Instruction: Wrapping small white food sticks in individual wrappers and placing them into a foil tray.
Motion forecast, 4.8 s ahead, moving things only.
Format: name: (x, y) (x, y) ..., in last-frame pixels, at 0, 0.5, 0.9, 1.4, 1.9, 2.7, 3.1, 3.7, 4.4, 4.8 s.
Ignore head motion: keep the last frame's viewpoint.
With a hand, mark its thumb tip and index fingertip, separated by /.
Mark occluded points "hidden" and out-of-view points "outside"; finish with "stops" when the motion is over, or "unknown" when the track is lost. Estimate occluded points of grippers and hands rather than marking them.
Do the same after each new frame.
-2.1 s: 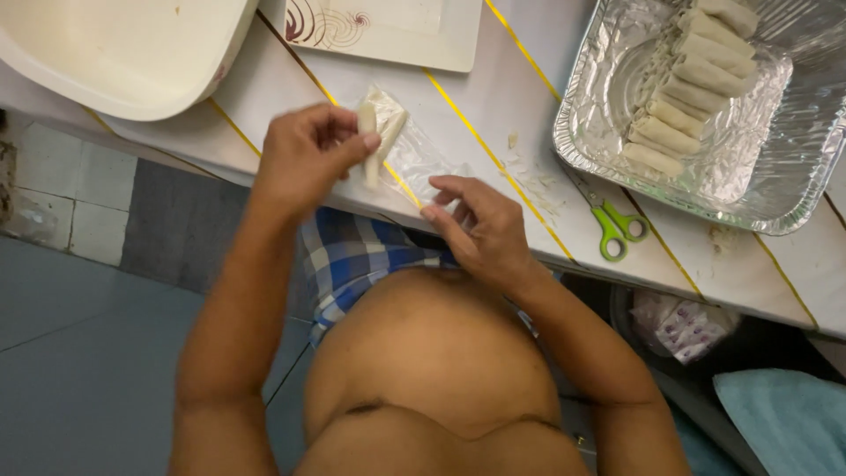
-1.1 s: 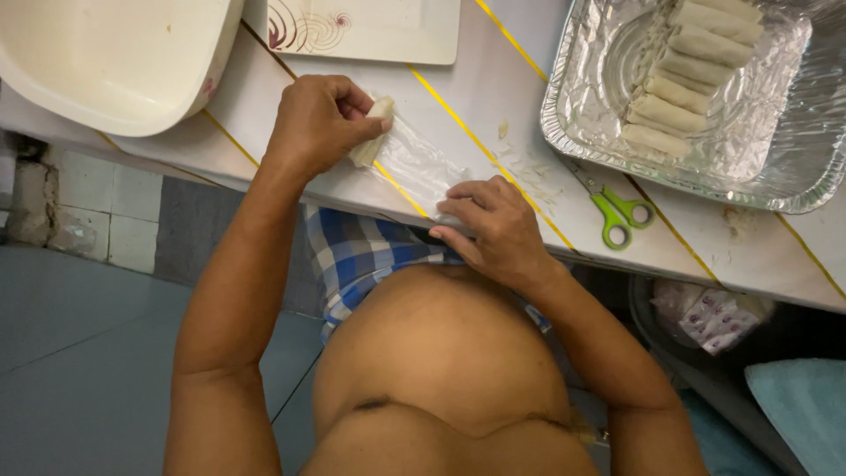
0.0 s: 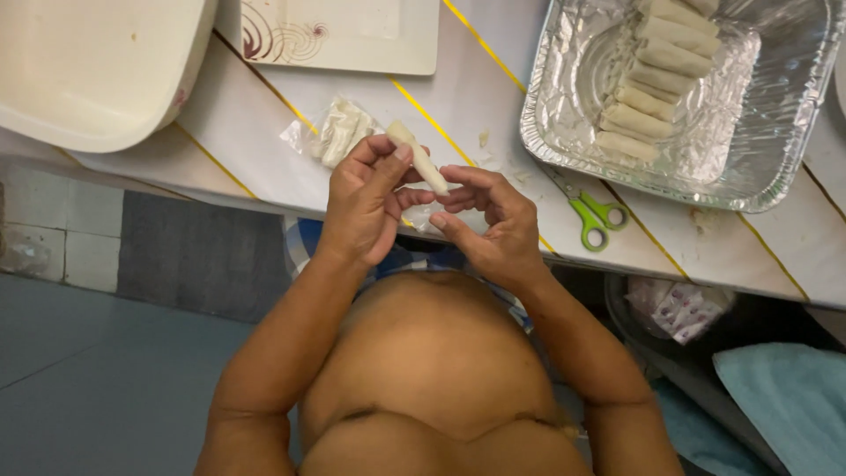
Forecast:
white spring roll: (418, 157) (426, 163) (428, 171) (426, 184) (419, 202) (423, 190) (416, 156) (447, 160) (452, 156) (448, 151)
green-handled scissors: (582, 205) (582, 205) (582, 205) (582, 205) (582, 205) (582, 205) (582, 205) (590, 200) (592, 213) (596, 223)
left hand: (406, 150)/(402, 148) (417, 161)/(421, 143) (420, 170)/(425, 148) (426, 184)/(422, 155) (427, 207)/(419, 174) (442, 202)/(424, 176) (431, 165)/(413, 136) (458, 175)/(455, 146) (474, 170)/(459, 134) (476, 162)/(467, 134)
right hand: (432, 216)/(450, 168) (445, 208)/(465, 172) (458, 206)/(467, 191) (448, 206)/(460, 196) (446, 209)/(455, 204) (491, 220)/(511, 205) (600, 218)/(619, 206) (601, 223)/(626, 194) (611, 239)/(622, 214) (611, 249)/(618, 227)

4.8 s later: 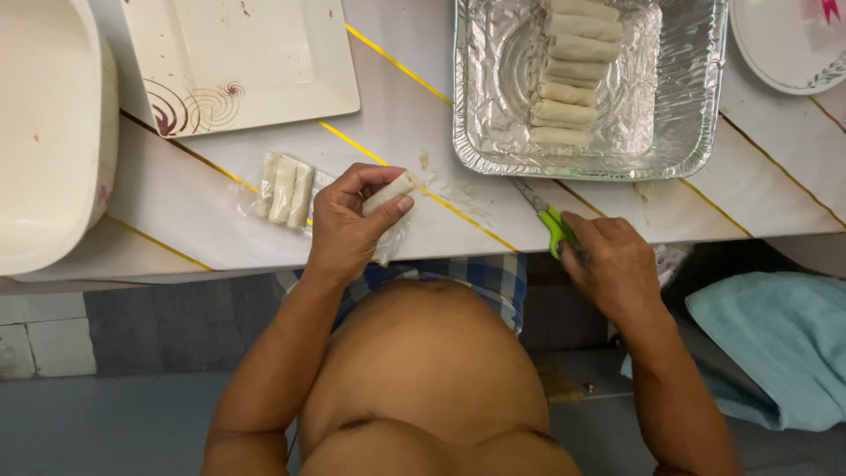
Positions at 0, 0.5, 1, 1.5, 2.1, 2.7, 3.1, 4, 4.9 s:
white spring roll: (387, 193) (382, 197) (390, 199) (389, 204) (392, 209) stops
green-handled scissors: (547, 217) (563, 228) (501, 265) (449, 257) (441, 255) (442, 253) (449, 251) (447, 258) (439, 254)
left hand: (416, 198)/(402, 171) (406, 199)/(392, 175) (413, 203)/(399, 179) (415, 212)/(404, 187) (417, 217)/(406, 190) (420, 216)/(411, 184) (420, 208)/(415, 186) (421, 217)/(413, 188) (420, 218)/(414, 195)
right hand: (565, 241)/(566, 220) (582, 258)/(580, 229) (492, 301)/(493, 269) (442, 310)/(442, 260) (435, 304)/(436, 261) (438, 299)/(437, 260) (444, 295)/(441, 259) (441, 308)/(441, 259) (430, 300)/(430, 259)

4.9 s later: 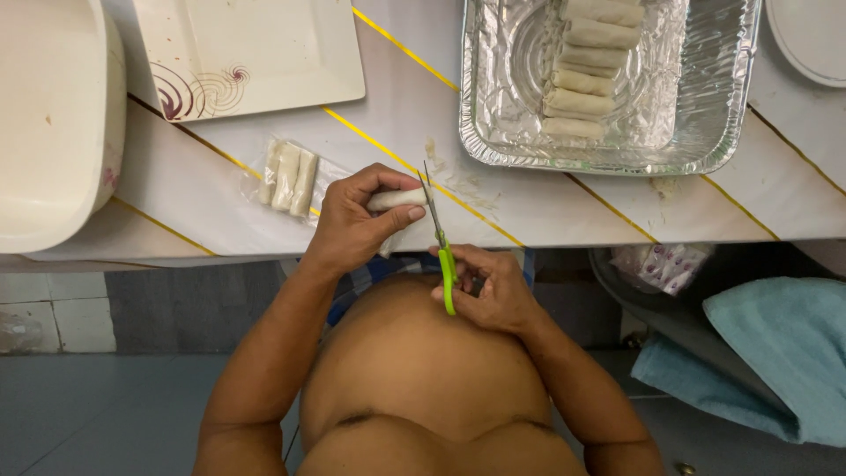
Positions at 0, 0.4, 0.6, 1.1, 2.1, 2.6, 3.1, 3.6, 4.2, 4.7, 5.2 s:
green-handled scissors: (443, 247) (444, 247) (450, 245) (465, 248) (449, 259) (450, 257) (450, 251) (462, 248) (444, 251) stops
left hand: (423, 210)/(418, 186) (420, 207)/(418, 183) (420, 204)/(420, 183) (422, 214)/(418, 187) (419, 207)/(423, 197) (422, 210)/(426, 199) (419, 206)/(425, 201) (418, 207)/(418, 185) (424, 215)/(419, 178) (425, 217)/(423, 184) (427, 218)/(422, 185)
right hand: (431, 294)/(434, 252) (435, 292)/(437, 256) (439, 286)/(440, 254) (453, 295)/(453, 251) (442, 312)/(434, 265) (442, 308)/(434, 264) (441, 292)/(437, 260) (447, 297)/(443, 251) (435, 307)/(427, 260) stops

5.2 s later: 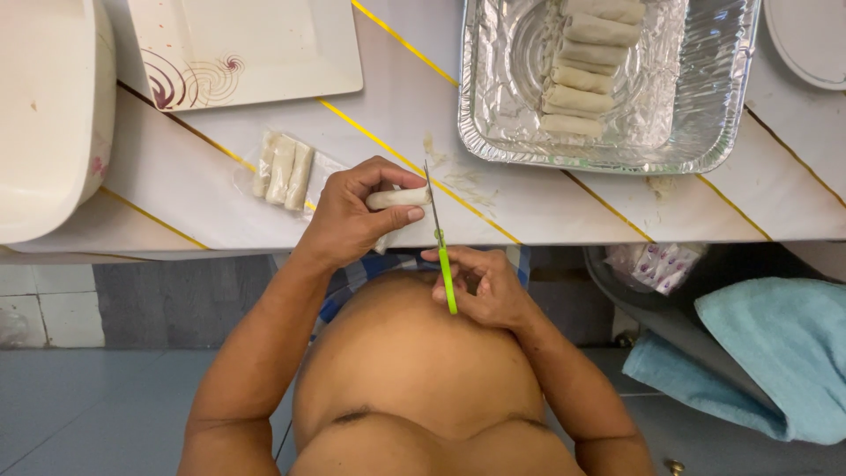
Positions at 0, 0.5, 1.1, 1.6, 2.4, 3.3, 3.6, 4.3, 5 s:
white spring roll: (398, 198) (397, 197) (394, 192) (391, 190) (401, 187) (358, 160) (358, 164) (378, 175) (412, 208)
green-handled scissors: (442, 245) (448, 242) (473, 234) (480, 228) (508, 201) (462, 216) (452, 201) stops
left hand: (427, 214)/(422, 180) (424, 207)/(422, 182) (422, 210)/(414, 173) (416, 197)/(413, 177) (410, 185)/(417, 181) (347, 144)/(359, 137) (341, 148)/(362, 142) (370, 178)/(369, 149) (415, 209)/(412, 195)
right hand: (432, 297)/(424, 260) (439, 283)/(434, 251) (457, 282)/(459, 237) (469, 274)/(475, 233) (530, 235)/(540, 202) (477, 255)/(492, 230) (463, 240)/(482, 205) (479, 207)/(487, 188) (436, 214)/(447, 205)

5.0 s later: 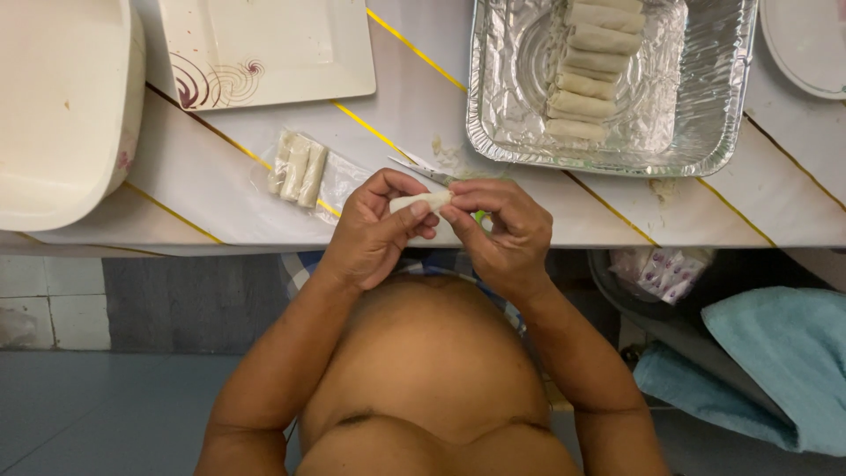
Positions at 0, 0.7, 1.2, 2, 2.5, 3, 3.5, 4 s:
white spring roll: (420, 202) (420, 203) (421, 210) (408, 193) (400, 193) (384, 185) (393, 180) (411, 186)
green-handled scissors: (455, 185) (455, 185) (455, 185) (455, 185) (453, 195) (448, 197) (458, 229) (456, 229)
left hand: (423, 204)/(420, 192) (427, 207)/(429, 192) (428, 211)/(435, 196) (402, 180)/(422, 178) (407, 200)/(410, 185) (383, 185)/(395, 174) (397, 178)/(405, 168) (418, 183)/(424, 173)
right hand: (444, 206)/(454, 197) (448, 220)/(461, 171) (438, 219)/(454, 176) (491, 220)/(499, 203) (494, 216)/(496, 200) (484, 228)/(492, 194) (470, 284)/(469, 232) (467, 284)/(462, 236)

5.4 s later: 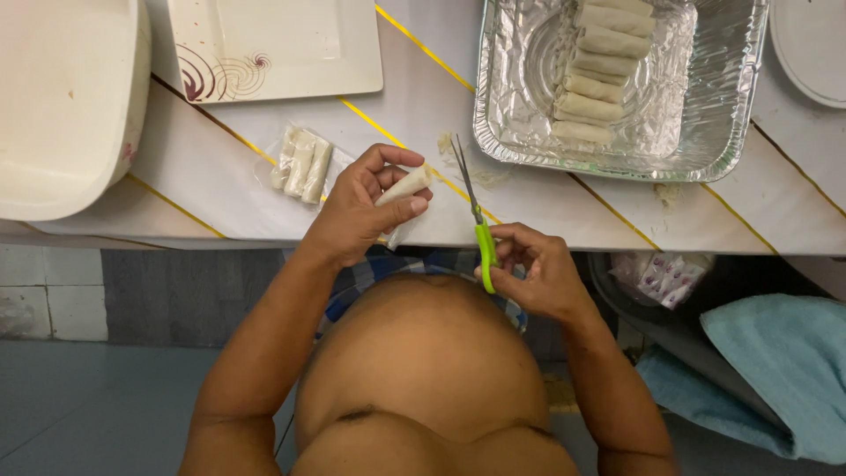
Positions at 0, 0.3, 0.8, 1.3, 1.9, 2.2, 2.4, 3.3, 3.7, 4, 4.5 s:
white spring roll: (403, 188) (395, 191) (304, 162) (305, 157) (308, 159) (308, 160) (310, 158) (309, 161) (309, 157) (309, 159) (313, 172)
green-handled scissors: (481, 225) (480, 217) (478, 205) (481, 206) (482, 207) (481, 209) (482, 207) (476, 217) (481, 203) stops
left hand: (428, 204)/(422, 162) (418, 200)/(409, 177) (318, 169)/(303, 158) (313, 161)/(297, 152) (316, 164)/(299, 152) (316, 164)/(299, 152) (324, 160)/(301, 157) (318, 164)/(298, 152) (318, 165)/(299, 153) (320, 164)/(300, 155) (332, 176)/(311, 159)
right hand: (483, 273)/(480, 233) (488, 262)/(488, 225) (487, 250)/(491, 217) (489, 252)/(493, 218) (489, 254)/(494, 219) (489, 252)/(494, 219) (491, 253)/(495, 218) (483, 260)/(493, 225) (496, 243)/(506, 207) (501, 232)/(509, 196) (498, 235)/(507, 199)

